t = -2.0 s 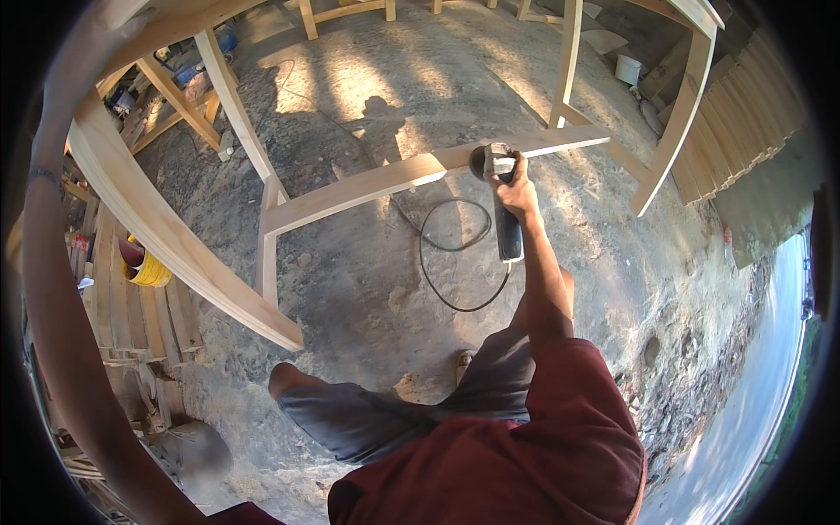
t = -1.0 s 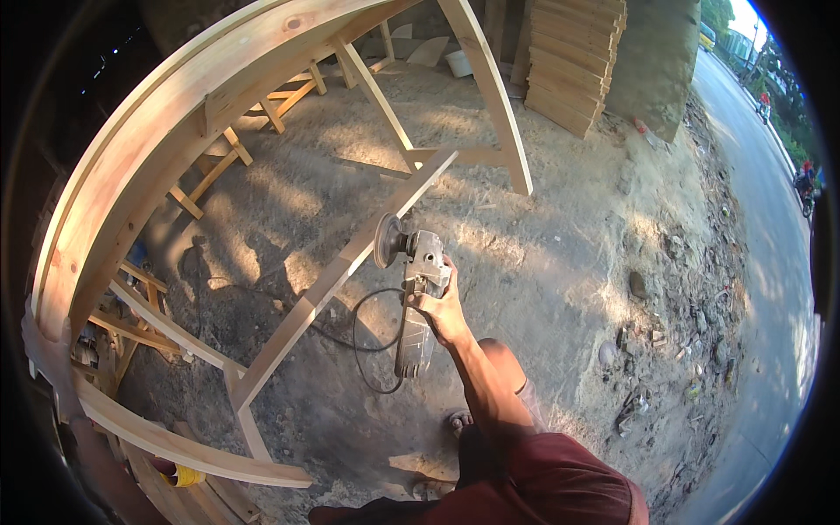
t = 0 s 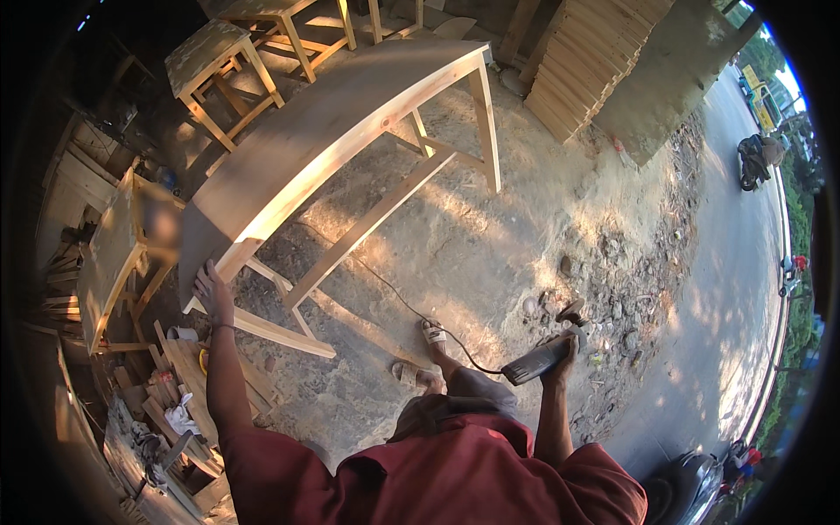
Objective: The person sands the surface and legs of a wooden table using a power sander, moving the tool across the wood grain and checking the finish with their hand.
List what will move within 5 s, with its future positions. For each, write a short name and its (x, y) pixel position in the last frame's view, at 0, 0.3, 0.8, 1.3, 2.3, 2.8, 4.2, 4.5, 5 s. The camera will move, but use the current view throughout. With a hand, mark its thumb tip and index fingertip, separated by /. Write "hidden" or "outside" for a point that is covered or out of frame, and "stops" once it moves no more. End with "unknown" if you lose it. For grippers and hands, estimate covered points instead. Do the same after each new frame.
corded angle grinder with sanding disc: (547, 353) (558, 356) (554, 332) (568, 300) (582, 209) (572, 164) (511, 38) (478, 41) (469, 44)
left hand: (224, 285)/(206, 262) (226, 282)/(205, 262) (231, 286)/(201, 264) (212, 294)/(187, 275) (419, 111)/(408, 90) (407, 77)/(391, 69) (491, 167)/(482, 185) (513, 201)/(504, 212) (562, 186)/(555, 195)
right hand: (574, 337)/(564, 331) (593, 349)/(582, 339) (576, 320)/(564, 315) (587, 277)/(573, 280) (600, 191)/(594, 196) (568, 149)/(588, 159) (502, 31)/(503, 24) (464, 29)/(458, 34) (456, 37)/(449, 41)

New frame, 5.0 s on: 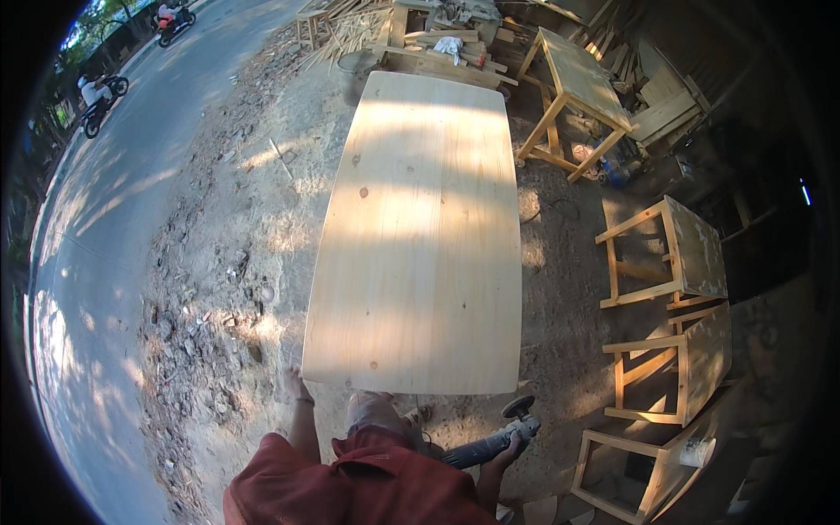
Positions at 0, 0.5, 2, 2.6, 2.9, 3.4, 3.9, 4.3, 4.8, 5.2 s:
corded angle grinder with sanding disc: (496, 444) (507, 444) (456, 247) (413, 151) (393, 128) (318, 36) (480, 56) (389, 37) (279, 45) (302, 37)
left hand: (286, 365)/(291, 360) (354, 366)/(381, 355) (396, 57)/(430, 62) (403, 222)/(399, 183) (374, 193)/(389, 159) (329, 109)/(341, 108) (326, 107)/(344, 117) (339, 115)/(342, 108) (342, 134)/(344, 121) (337, 128)/(336, 117)
right hand: (515, 433)/(520, 428) (527, 436)/(519, 430) (474, 240)/(474, 214) (423, 143)/(427, 136) (390, 123)/(395, 104) (299, 52)/(340, 5) (469, 48)/(527, 36) (366, 41)/(426, 13) (268, 71)/(304, 12) (285, 62)/(333, 8)

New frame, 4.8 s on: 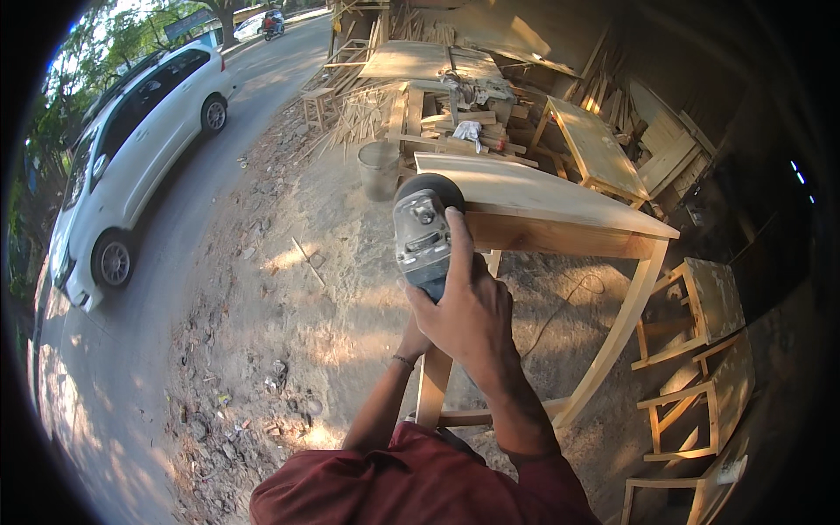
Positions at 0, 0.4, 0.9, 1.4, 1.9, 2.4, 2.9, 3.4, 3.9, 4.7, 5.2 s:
corded angle grinder with sanding disc: (428, 256) (469, 261) (655, 287) (615, 264) (682, 282) (685, 287) (685, 283) (679, 278) (674, 277) (664, 258) (520, 193)
left hand: (454, 314)/(450, 294) (452, 312)/(445, 294) (455, 303)/(444, 296) (444, 301)/(417, 282) (439, 291)/(420, 274) (422, 287)/(408, 273) (419, 281)/(405, 268) (420, 280)/(405, 272) (416, 284)/(402, 273) (446, 270)/(425, 256) (469, 252)/(441, 226)
right hand: (416, 291)/(460, 212) (447, 291)/(505, 222) (656, 275)/(684, 270) (598, 283)/(638, 246) (681, 271)/(704, 263) (692, 273)/(702, 262) (699, 254)/(682, 259) (675, 276)/(695, 259) (666, 278)/(689, 262) (660, 249)/(683, 224) (498, 195)/(536, 144)

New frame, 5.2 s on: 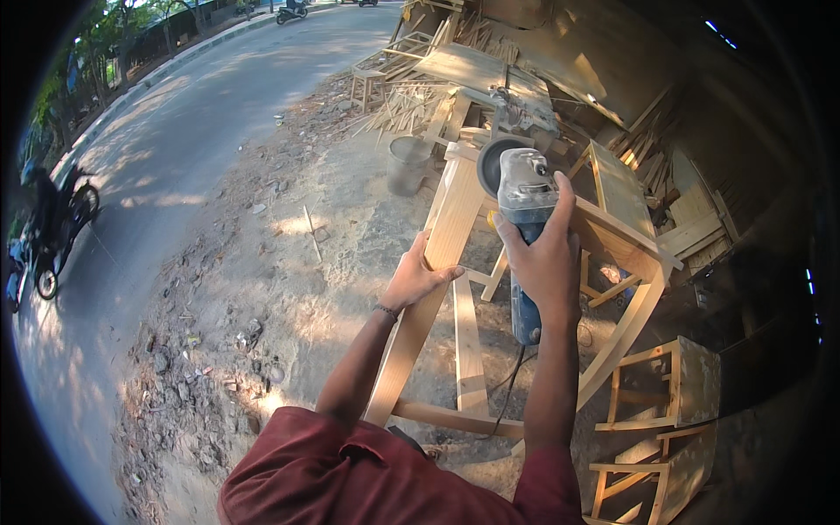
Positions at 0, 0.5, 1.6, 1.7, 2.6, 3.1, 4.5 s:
corded angle grinder with sanding disc: (526, 223) (507, 202) (494, 228) (471, 265) (494, 201) (497, 203) (514, 218)
left hand: (461, 268)/(442, 235) (432, 275)/(445, 259) (414, 301)/(443, 318) (417, 298)/(443, 313) (413, 337)/(431, 331) (412, 340)/(428, 339) (407, 341)/(424, 341)
right hand: (503, 219)/(557, 177) (482, 213)/(535, 148) (487, 257)/(510, 194) (471, 296)/(488, 235) (490, 235)/(517, 173) (493, 237)/(522, 175) (510, 253)/(540, 193)

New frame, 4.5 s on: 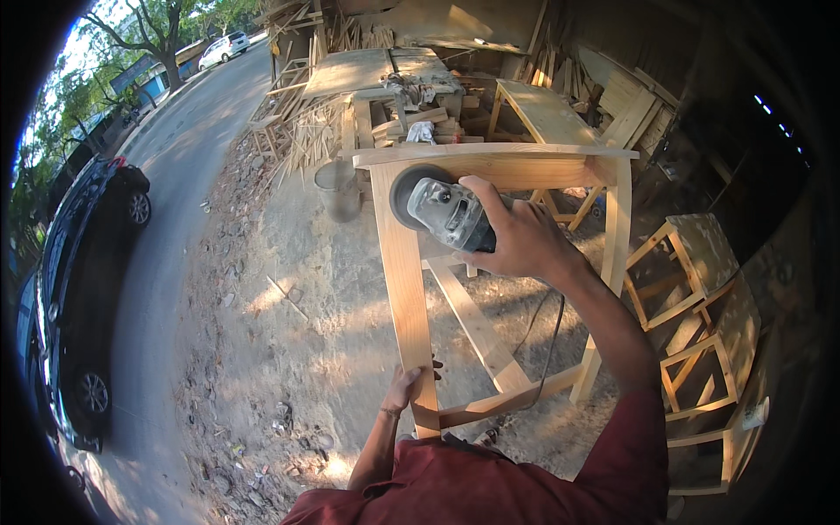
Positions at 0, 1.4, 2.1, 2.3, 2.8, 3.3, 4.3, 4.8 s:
corded angle grinder with sanding disc: (454, 218) (593, 223) (462, 232) (487, 225) (581, 223) (611, 225) (653, 232) (621, 238)
left hand: (417, 369)/(433, 358) (412, 371)/(426, 356) (401, 321)/(391, 298) (423, 309)/(393, 283) (417, 306)/(391, 287) (416, 309)/(390, 293) (411, 320)/(384, 304) (410, 318)/(386, 304)
right hand: (468, 255)/(468, 180) (576, 228)/(610, 188) (457, 270)/(497, 205) (476, 259)/(517, 197) (567, 237)/(600, 195) (601, 237)/(627, 197) (647, 230)/(668, 207) (607, 247)/(638, 217)

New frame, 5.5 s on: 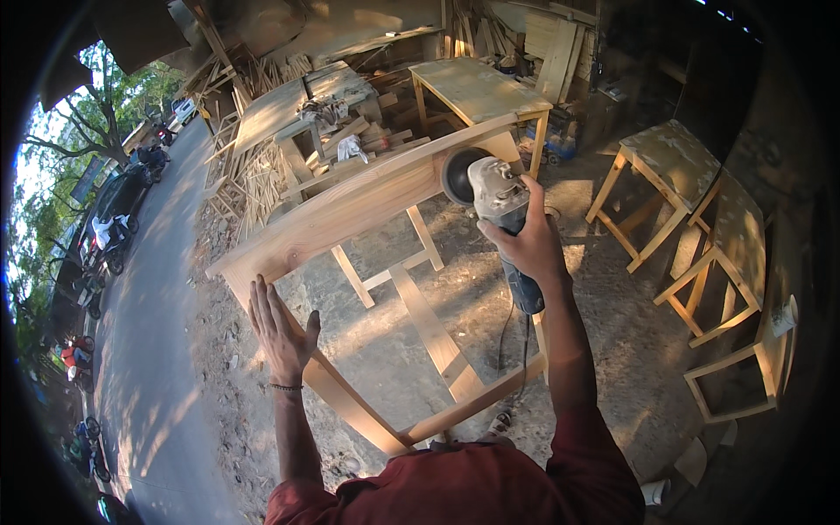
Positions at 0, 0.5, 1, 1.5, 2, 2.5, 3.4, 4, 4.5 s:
corded angle grinder with sanding disc: (503, 213) (535, 198) (485, 196) (378, 240) (475, 202) (526, 181) (537, 278) (541, 240) (532, 322)
left hand: (314, 313)/(272, 281) (394, 245)/(400, 188) (316, 281)/(294, 227) (307, 304)/(269, 256) (362, 277)/(339, 217) (382, 263)/(367, 201) (396, 254)/(422, 226) (329, 234)/(307, 171) (321, 192)/(293, 151)
right hand: (486, 224)/(523, 175) (520, 199)/(552, 161) (468, 213)/(499, 153) (384, 273)/(395, 199) (467, 224)/(487, 161) (515, 193)/(541, 144) (523, 276)/(560, 251) (530, 222)/(562, 206) (528, 309)/(560, 298)

